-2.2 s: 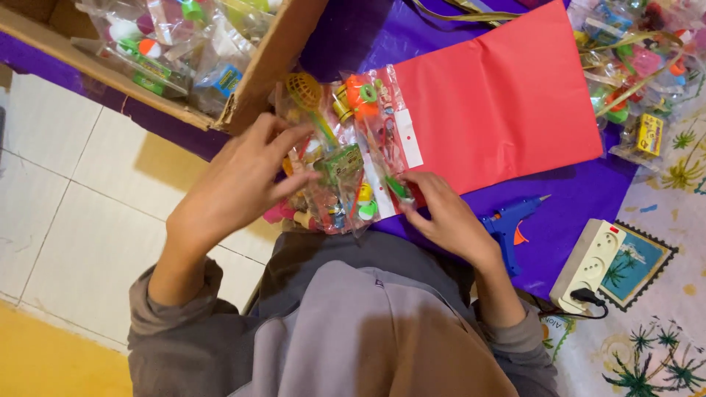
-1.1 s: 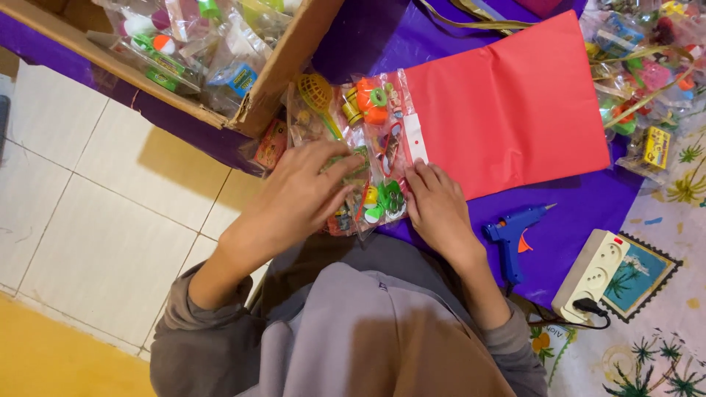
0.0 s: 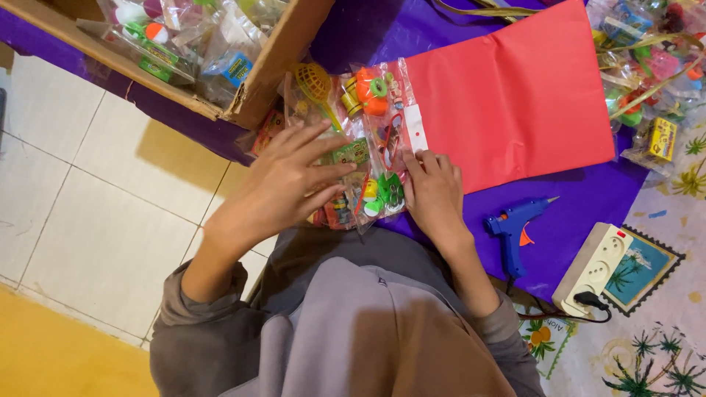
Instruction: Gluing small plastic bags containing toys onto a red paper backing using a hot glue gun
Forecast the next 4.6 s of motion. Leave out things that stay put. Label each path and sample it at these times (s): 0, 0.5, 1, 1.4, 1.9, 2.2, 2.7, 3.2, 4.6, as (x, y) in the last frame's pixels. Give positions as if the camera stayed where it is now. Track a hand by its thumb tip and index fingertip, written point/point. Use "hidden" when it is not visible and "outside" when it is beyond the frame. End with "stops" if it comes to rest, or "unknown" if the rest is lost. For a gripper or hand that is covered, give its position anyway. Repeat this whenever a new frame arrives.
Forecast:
left hand: (337, 189)/(350, 167) (334, 169)/(337, 154) (405, 212)/(411, 175) (403, 181)/(405, 160) (393, 173)/(391, 160) (398, 171)/(400, 152) (409, 178)/(414, 160) (386, 144)/(385, 110) (329, 136)/(322, 103)
right hand: (406, 176)/(406, 152) (410, 180)/(403, 159) (421, 186)/(417, 151) (424, 190)/(419, 158) (431, 191)/(420, 167) (431, 190)/(426, 157) (429, 193)/(423, 166) (430, 198)/(424, 185) (402, 210)/(407, 182)

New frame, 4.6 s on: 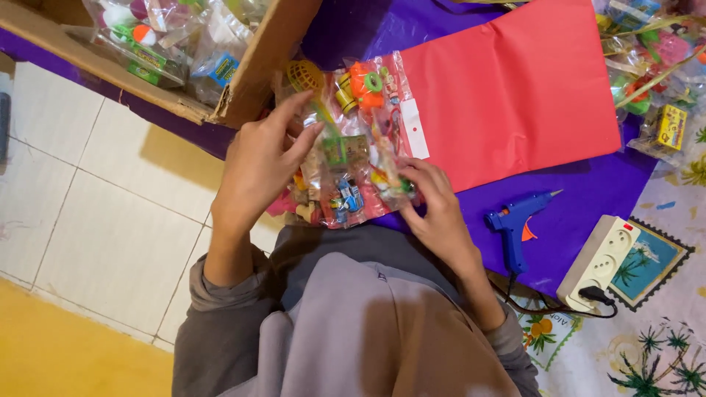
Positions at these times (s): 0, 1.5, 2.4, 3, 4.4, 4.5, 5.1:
open cardboard box: (160, 46) (160, 46) (160, 46) outside outside stops
clear bag with blue toy box: (219, 68) (219, 68) (219, 68) (219, 68) (162, 10) outside outside
left hand: (317, 130)/(308, 96) (302, 129)/(302, 108) (161, 31)/(175, 69) (140, 88)/(167, 100) (139, 84)/(171, 92) (139, 85)/(170, 93) (143, 92)/(168, 96)
right hand: (398, 201)/(401, 172) (427, 181)/(416, 168) (327, 49)/(304, 35) (202, 3)/outside outside outside (227, 15)/(196, 12)

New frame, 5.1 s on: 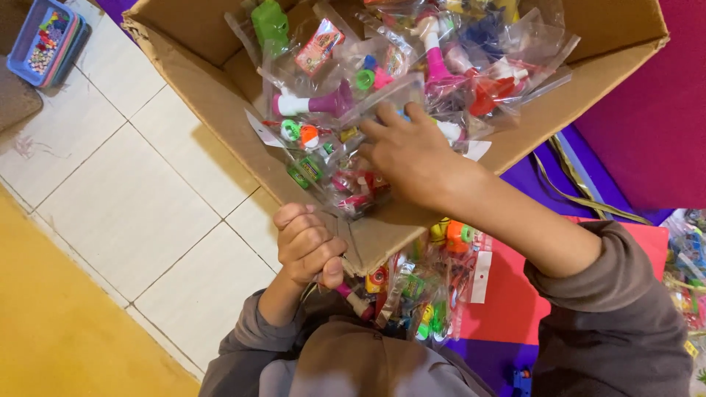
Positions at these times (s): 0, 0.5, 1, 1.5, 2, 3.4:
open cardboard box: (377, 101) (376, 101) (380, 103) (380, 101) (377, 86) (382, 82)
clear bag with blue toy box: (381, 116) (365, 165) (349, 183) (350, 189) stops
clear bag with lime-green toy trumpet: (413, 116) (417, 120) (378, 115) (399, 115) (372, 130) (370, 136)
left hand: (342, 266)/(344, 251) (340, 267)/(345, 251) (341, 269)/(346, 253) (337, 270)/(345, 254) (335, 264)/(342, 246) (334, 254)/(345, 249)
right hand: (396, 166)/(372, 153) (422, 146)/(422, 127) (388, 177)/(383, 158) (437, 147)/(447, 145) (411, 159)/(407, 156) (410, 161)/(402, 146)

